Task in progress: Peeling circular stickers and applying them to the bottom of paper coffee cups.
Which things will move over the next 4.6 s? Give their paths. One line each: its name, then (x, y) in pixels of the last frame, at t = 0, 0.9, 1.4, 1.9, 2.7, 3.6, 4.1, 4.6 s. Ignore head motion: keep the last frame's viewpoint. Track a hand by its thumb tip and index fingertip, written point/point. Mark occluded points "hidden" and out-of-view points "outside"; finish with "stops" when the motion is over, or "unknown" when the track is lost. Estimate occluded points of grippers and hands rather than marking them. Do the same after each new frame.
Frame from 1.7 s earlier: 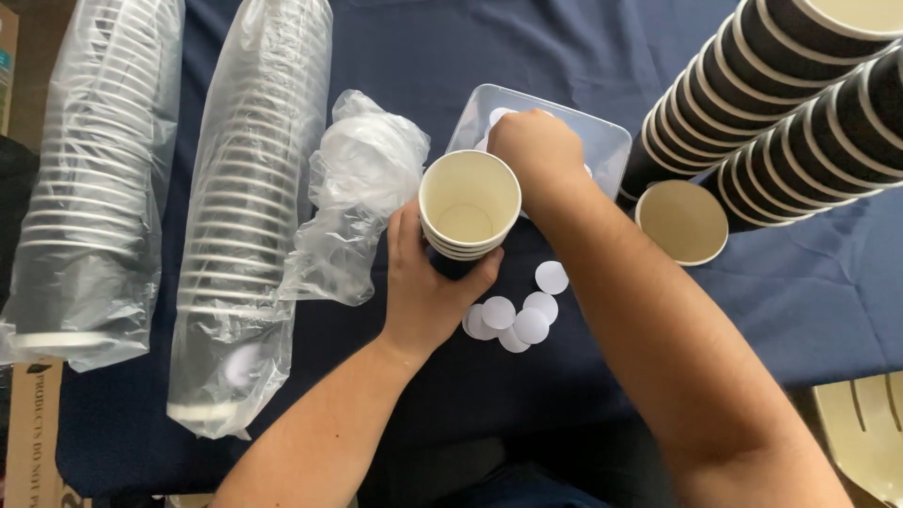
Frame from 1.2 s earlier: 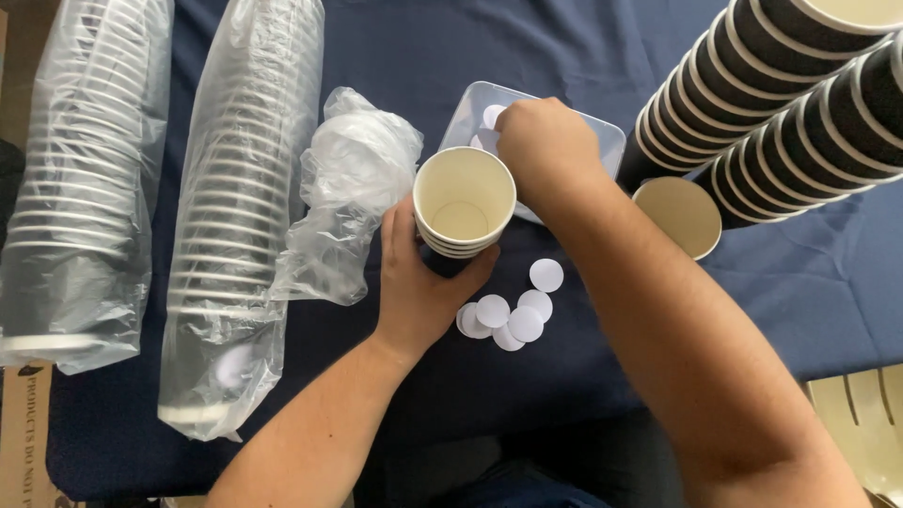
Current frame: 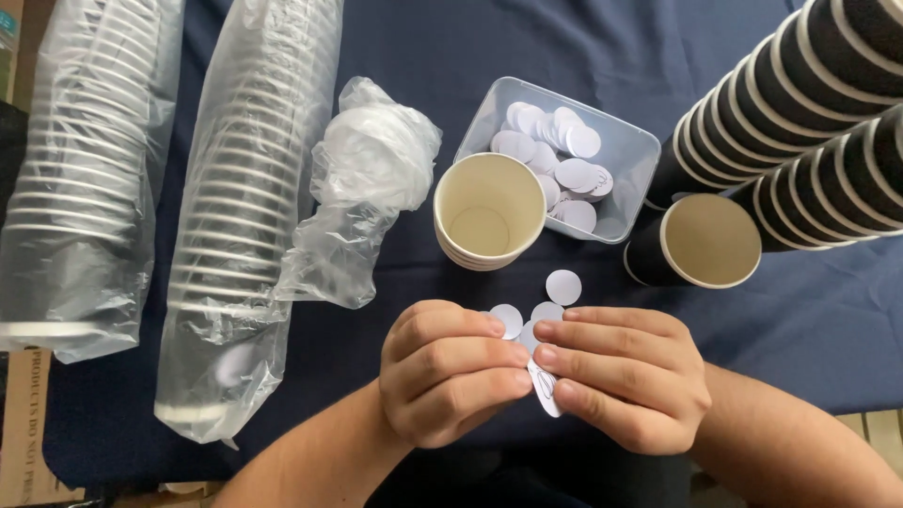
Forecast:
round white logo sticker: (545, 388) (547, 384) (547, 386) (547, 387) (563, 344) (561, 346) stops
left hand: (515, 381)/(525, 375) (506, 379)/(535, 372) (503, 390)/(538, 374) (507, 388)/(539, 374) (535, 349)/(544, 343) (538, 356)/(540, 358) (539, 365)/(538, 368) (537, 367)/(535, 373)
right hand: (564, 395)/(564, 388) (560, 392)/(561, 386) (562, 394)/(563, 388) (560, 396)/(560, 390) (562, 354)/(553, 325) (560, 354)/(541, 323) (557, 361)/(539, 330) (555, 361)/(538, 332)

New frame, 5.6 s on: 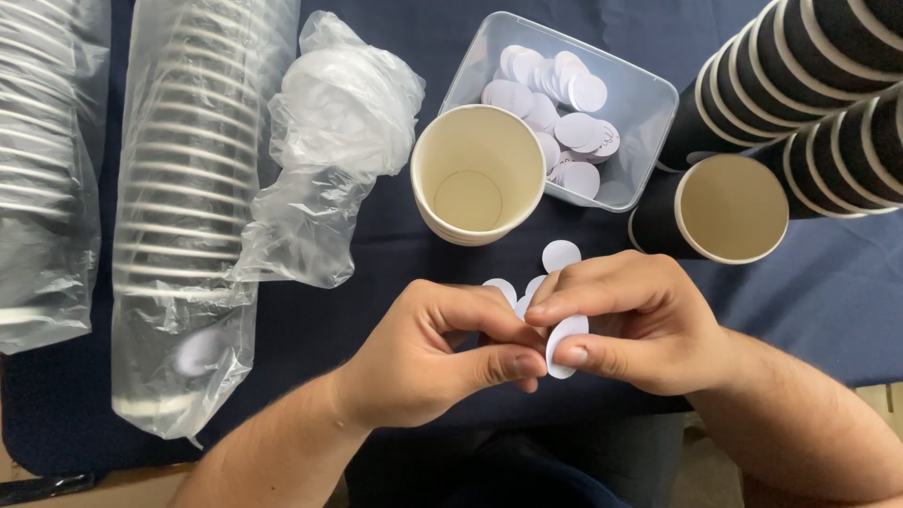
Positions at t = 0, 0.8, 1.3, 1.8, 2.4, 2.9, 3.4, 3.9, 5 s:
short stack of black paper cups: (477, 174) (477, 174) (477, 174) (477, 174) (477, 174) (477, 174) (482, 175) (454, 204) (440, 218)
round white logo sticker: (564, 344) (548, 326) (539, 306) (526, 289) (533, 291) (588, 258) (551, 250) (563, 268) (520, 263)
left hand: (539, 365)/(535, 372) (534, 350)/(527, 353) (520, 325)/(518, 329) (523, 312)/(517, 321) (509, 305)/(501, 314) (504, 323)/(471, 300) (502, 239)/(418, 134) (479, 261)/(456, 180) (508, 279)/(462, 203)
right hand: (565, 353)/(535, 319) (553, 340)/(525, 270) (571, 282)/(554, 267) (539, 314)/(552, 294) (549, 271)/(563, 249) (607, 258)/(607, 254) (583, 255)/(572, 245) (592, 270)/(620, 251) (532, 266)/(576, 276)

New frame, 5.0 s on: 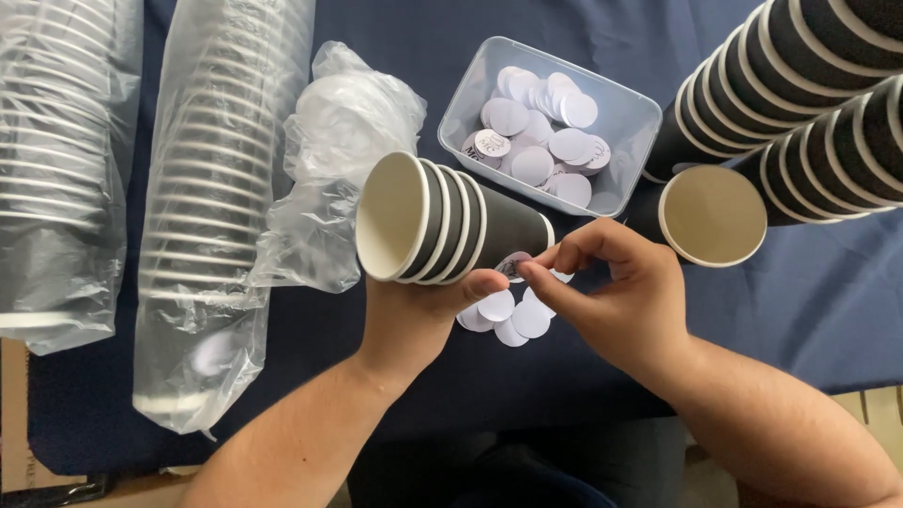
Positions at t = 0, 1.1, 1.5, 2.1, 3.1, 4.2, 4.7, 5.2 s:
short stack of black paper cups: (437, 222) (371, 242) (375, 230) (416, 217) (418, 191) stops
black paper cup: hidden (552, 260) (763, 186) (726, 207) stops
round white logo sticker: hidden hidden hidden hidden hidden (553, 305) (532, 321) (536, 333)
left hand: (500, 278)/(459, 210) (368, 277)/(391, 200) (451, 256)/(377, 206) (481, 252)/(374, 185) (470, 230)/(352, 160) (513, 310)/(491, 310) (519, 302)/(509, 312) (523, 318)/(522, 329)
right hand: (525, 268)/(566, 276) (532, 299)/(579, 220) (713, 214)/(888, 148) (629, 227)/(742, 160) (501, 143)/(488, 148) (544, 318)/(585, 316) (529, 315)/(547, 335) (526, 336)/(543, 344)

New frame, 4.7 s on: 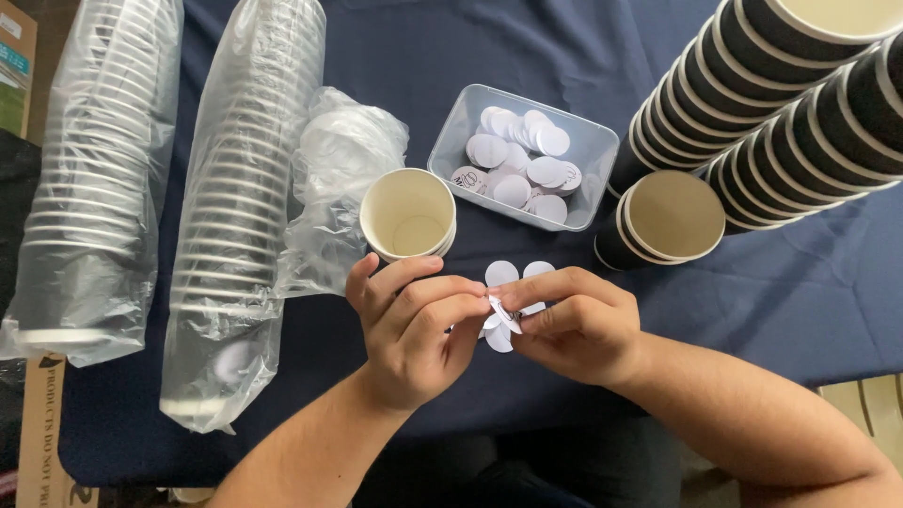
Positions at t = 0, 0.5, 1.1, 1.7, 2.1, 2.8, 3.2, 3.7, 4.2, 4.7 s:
round white logo sticker: (504, 313) (508, 324) (511, 332) (527, 323) (526, 300) (524, 299) (527, 306) stops
left hand: (492, 297)/(484, 306) (494, 309)/(494, 318) (476, 320)/(498, 322) (487, 322)/(512, 321) (494, 299)/(500, 286) (501, 312)/(503, 314) (505, 319)/(505, 325) (506, 317)/(507, 327) (506, 319)/(506, 333) (508, 324)/(508, 335)
right hand: (503, 309)/(516, 324) (502, 330)/(515, 334) (513, 357)/(530, 347) (532, 345)/(549, 333) (526, 309)/(527, 296) (522, 310)/(519, 298) (526, 317)/(522, 304) stops

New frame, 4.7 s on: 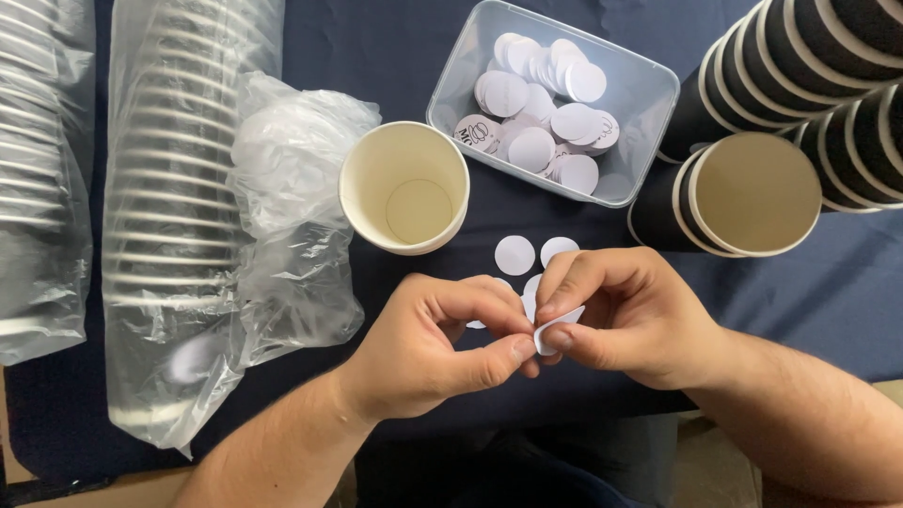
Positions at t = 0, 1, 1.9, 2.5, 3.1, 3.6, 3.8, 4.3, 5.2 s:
short stack of black paper cups: (404, 188) (404, 188) (404, 188) (404, 188) (404, 188) (404, 188) (404, 188) (404, 188) (433, 218)
round white logo sticker: (555, 327) (550, 318) (546, 315) (530, 295) (531, 301) (517, 292) (515, 307) (583, 273) (535, 279)
left hand: (534, 347)/(534, 361) (529, 343)/(536, 348) (526, 338)/(527, 339) (516, 315)/(512, 320) (511, 316)/(512, 313) (492, 298)/(497, 303) (493, 301)/(499, 307) (486, 373)/(460, 344) (463, 245)/(442, 178)
right hand: (552, 338)/(555, 323) (557, 327)/(550, 307) (550, 324)/(546, 305) (532, 306)/(538, 273) (561, 284)/(553, 286) (524, 276)/(526, 230) (529, 292)/(526, 282) (615, 281)/(609, 270) (561, 284)/(563, 263)

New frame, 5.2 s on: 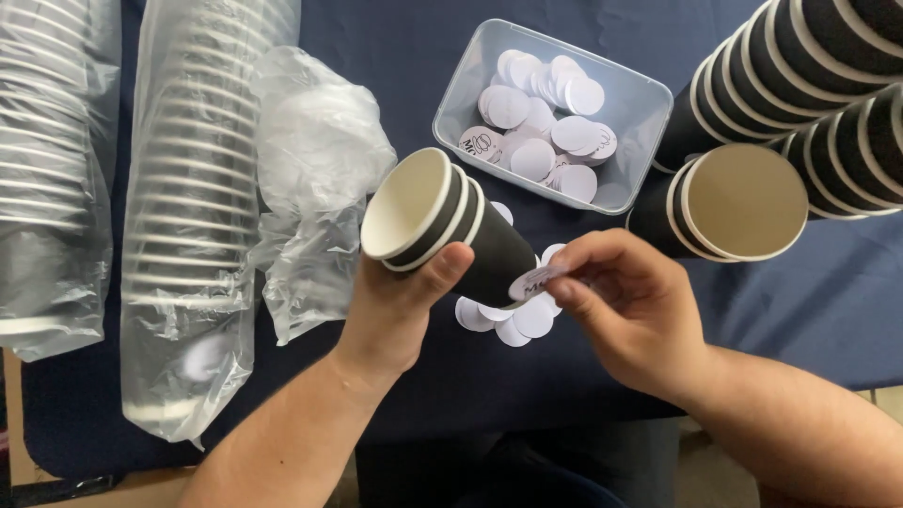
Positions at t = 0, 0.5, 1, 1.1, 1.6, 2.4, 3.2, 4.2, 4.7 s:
short stack of black paper cups: (437, 223) (437, 227) (441, 231) (446, 236) (460, 257) (379, 208) (405, 204) (414, 194) (418, 200)
black paper cup: hidden hidden hidden hidden (541, 282) (825, 258) (769, 202) stops
round white logo sticker: (535, 282) (497, 299) (500, 291) (509, 295) hidden hidden hidden hidden hidden
round white logo sticker: hidden hidden hidden hidden hidden hidden hidden (468, 134) (498, 231)
left hand: (466, 248)/(446, 186) (469, 255)/(451, 195) (481, 271)/(424, 201) (488, 281)/(422, 200) (498, 315)/(452, 212) (444, 243)/(347, 175) (473, 238)/(364, 162) (480, 236)/(375, 162) (484, 238)/(368, 161)
right hand: (559, 287)/(561, 267) (521, 307)/(569, 287) (513, 301)/(562, 282) (515, 299)/(559, 276) (525, 325)/(524, 235) (733, 248)/(812, 189) (551, 283)/(559, 230) (515, 115)/(486, 113) (560, 344)/(547, 322)

